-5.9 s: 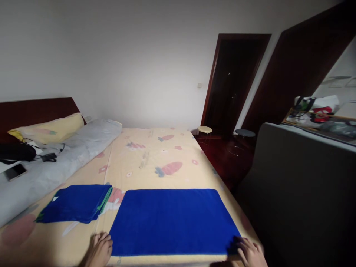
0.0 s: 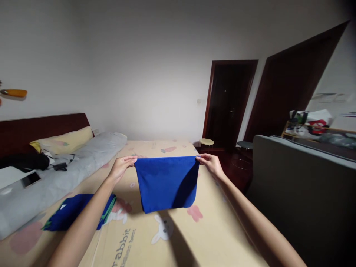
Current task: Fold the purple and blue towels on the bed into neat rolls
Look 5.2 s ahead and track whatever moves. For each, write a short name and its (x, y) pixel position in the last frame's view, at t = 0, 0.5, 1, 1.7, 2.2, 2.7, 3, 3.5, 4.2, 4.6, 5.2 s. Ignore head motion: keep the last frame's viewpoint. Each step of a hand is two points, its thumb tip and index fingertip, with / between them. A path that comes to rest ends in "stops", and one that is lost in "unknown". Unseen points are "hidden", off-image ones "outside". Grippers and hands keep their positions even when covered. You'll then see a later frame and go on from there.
blue towel: (167, 182) (170, 179) (167, 185) (169, 198) (171, 228) (171, 228) (171, 228) (171, 219) stops
left hand: (138, 160)/(138, 158) (143, 158)/(141, 156) (143, 163)/(141, 162) (143, 210)/(146, 211) (138, 266)/(143, 265) (159, 261)/(161, 241) outside/(150, 254) (141, 243)/(145, 243) (159, 252)/(165, 236) (168, 253)/(171, 235) (143, 247)/(153, 238)
right hand: (195, 157)/(196, 157) (198, 157)/(199, 154) (191, 161)/(195, 161) (198, 209)/(197, 213) (206, 265)/(203, 261) (181, 266)/(180, 245) outside/(197, 254) (202, 240)/(199, 243) (191, 250)/(187, 242) (178, 253)/(173, 235) (199, 247)/(190, 237)

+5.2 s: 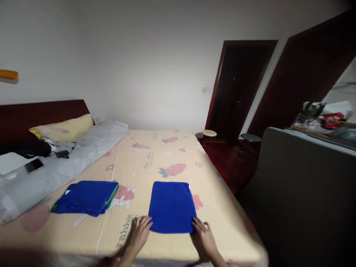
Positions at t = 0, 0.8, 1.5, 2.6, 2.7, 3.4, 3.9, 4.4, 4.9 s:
blue towel: (172, 208) (172, 211) (172, 215) (171, 216) (171, 216) (172, 223) (171, 222) (169, 229) (170, 227)
left hand: (146, 230)/(155, 223) (165, 238)/(171, 222) (145, 234)/(152, 228) (145, 238)/(156, 225) (145, 235)/(155, 225) (163, 241)/(168, 226) (147, 234)/(156, 224) (146, 229)/(150, 223) (165, 237)/(171, 219)
right hand: (199, 232)/(190, 223) (181, 241)/(175, 225) (197, 235)/(193, 228) (196, 238)/(189, 226) (196, 235)/(190, 225) (179, 243)/(176, 227) (196, 234)/(188, 224) (194, 230)/(189, 221) (175, 237)/(170, 219)

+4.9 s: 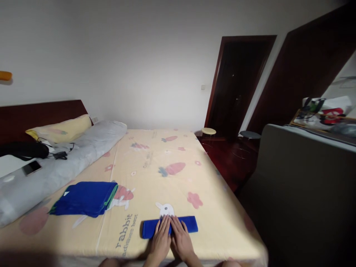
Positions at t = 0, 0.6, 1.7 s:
left hand: (165, 237)/(171, 218) (149, 231)/(155, 216) unknown
right hand: (175, 237)/(169, 219) (191, 222)/(185, 215) (173, 221)/(169, 209)

